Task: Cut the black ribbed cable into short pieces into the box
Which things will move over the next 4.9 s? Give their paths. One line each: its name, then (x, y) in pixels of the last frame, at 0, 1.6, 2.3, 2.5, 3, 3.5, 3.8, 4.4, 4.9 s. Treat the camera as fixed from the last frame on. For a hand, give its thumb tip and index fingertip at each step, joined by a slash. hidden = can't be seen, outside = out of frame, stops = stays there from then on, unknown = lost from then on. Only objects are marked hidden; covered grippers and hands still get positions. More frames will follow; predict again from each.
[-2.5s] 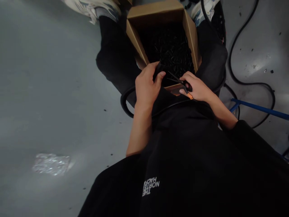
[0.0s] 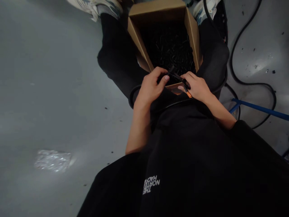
black and orange scissors: (182, 82) (182, 91) (181, 84) (179, 82) (181, 82) (182, 80) (183, 79) (182, 80) (186, 88)
black ribbed cable: (163, 77) (165, 89) (160, 71) (160, 71) (163, 73) (166, 71) (168, 71) (170, 72) (171, 81)
left hand: (170, 76)/(168, 75) (168, 83)/(171, 93) (161, 68)/(162, 70) (164, 66)/(164, 68) (161, 67)/(163, 63) (169, 73)/(169, 70) (171, 73)/(170, 70) (173, 74)/(171, 71) (173, 83)/(171, 85)
right hand: (176, 86)/(179, 79) (176, 95)/(177, 88) (180, 90)/(179, 81) (176, 88)/(175, 79) (180, 85)/(178, 79) (180, 85)/(179, 78) (180, 84)/(180, 77) (175, 83)/(178, 77) (178, 94)/(180, 85)

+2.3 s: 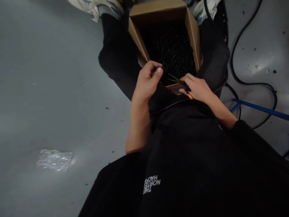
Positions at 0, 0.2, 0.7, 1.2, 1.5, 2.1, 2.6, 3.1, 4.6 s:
black and orange scissors: (182, 84) (179, 82) (181, 82) (183, 80) (184, 79) (183, 80) (187, 88) (188, 98) (172, 85)
black ribbed cable: (160, 71) (160, 71) (163, 72) (167, 71) (168, 71) (170, 72) (171, 81) (171, 91) (159, 75)
left hand: (161, 67)/(162, 70) (164, 66)/(165, 67) (162, 66)/(164, 63) (169, 73)/(170, 69) (171, 73)/(171, 70) (173, 73)/(172, 71) (173, 83)/(171, 85) (174, 95)/(171, 98) (166, 73)/(163, 78)
right hand: (180, 90)/(180, 81) (177, 87)/(176, 79) (180, 85)/(179, 79) (180, 85)/(180, 78) (181, 84)/(180, 76) (176, 83)/(179, 77) (179, 93)/(180, 85) (180, 107)/(180, 93) (172, 89)/(167, 79)

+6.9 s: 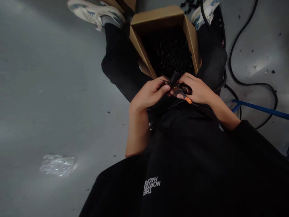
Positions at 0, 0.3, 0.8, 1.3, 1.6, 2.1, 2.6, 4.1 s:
black and orange scissors: (181, 90) (183, 85) (178, 86) (178, 84) (179, 85) (181, 88) (183, 84) (180, 88)
black ribbed cable: (168, 84) (152, 75) (154, 74) (157, 75) (161, 79) (162, 83) (154, 78) (166, 85)
left hand: (170, 86)/(169, 90) (157, 78)/(154, 76) (164, 75)/(159, 70) (164, 75)/(158, 72) (169, 79)/(164, 79) (163, 83)/(162, 86) (160, 76)/(158, 76) (171, 84)/(168, 88)
right hand: (177, 97)/(176, 86) (181, 93)/(181, 84) (177, 91)/(174, 82) (175, 87)/(173, 79) (172, 87)/(174, 78) (173, 93)/(174, 84) (178, 90)/(180, 84) (175, 94)/(179, 87)

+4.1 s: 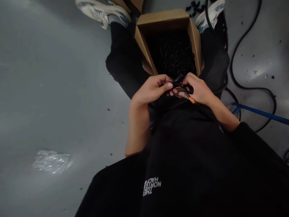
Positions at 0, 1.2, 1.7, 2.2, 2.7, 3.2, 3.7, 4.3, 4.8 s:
black and orange scissors: (184, 89) (187, 98) (188, 95) (188, 98) (191, 92) (182, 88) (186, 87) (185, 90) (188, 84)
black ribbed cable: (171, 86) (169, 97) (170, 95) (168, 94) (157, 82) (166, 77) (172, 81) (167, 87) (157, 76)
left hand: (176, 85)/(172, 88) (176, 94)/(177, 99) (178, 91)/(177, 98) (175, 90)/(174, 97) (160, 72)/(164, 80) (171, 74)/(171, 72) (177, 81)/(171, 82) (169, 81)/(170, 88) (164, 73)/(163, 76)
right hand: (178, 94)/(182, 88) (180, 106)/(184, 96) (185, 104)/(183, 95) (181, 105)/(185, 97) (184, 98)/(189, 92) (178, 93)/(181, 87) (175, 92)/(182, 83) (177, 95)/(183, 88) (182, 90)/(186, 85)

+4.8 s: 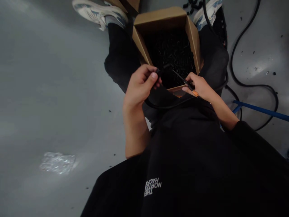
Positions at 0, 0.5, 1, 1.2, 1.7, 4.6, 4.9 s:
black and orange scissors: (187, 83) (179, 85) (182, 88) (183, 89) (183, 92) (186, 89) (193, 87)
black ribbed cable: (155, 75) (159, 74) (168, 81) (168, 83) (166, 89) hidden (139, 59)
left hand: (161, 72)/(162, 75) (163, 68)/(163, 64) (176, 82)/(169, 82) (174, 82)/(168, 83) (172, 85)/(170, 92) unknown
right hand: (181, 89)/(186, 84) (175, 90)/(177, 84) (172, 92)/(177, 82) (173, 93)/(180, 86) (173, 97)/(180, 89) (181, 97)/(184, 89) (185, 90)/(186, 84)

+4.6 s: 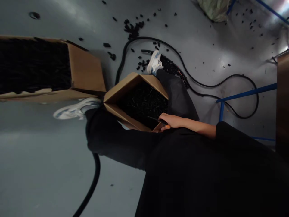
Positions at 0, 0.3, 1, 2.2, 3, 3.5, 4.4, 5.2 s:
black and orange scissors: (161, 121) (164, 117) (157, 124) (159, 127) (156, 123) (160, 123) (159, 125) (160, 125)
black ribbed cable: hidden (93, 137) (140, 126) (142, 134) (140, 129) (143, 130) (142, 133) (126, 138)
right hand: (160, 131)/(159, 123) (159, 124)/(159, 118) (152, 131)/(153, 123) (155, 134)/(152, 129) (155, 129)/(154, 123) (155, 130)/(160, 121) (151, 133)/(157, 126) (156, 132)/(159, 128)

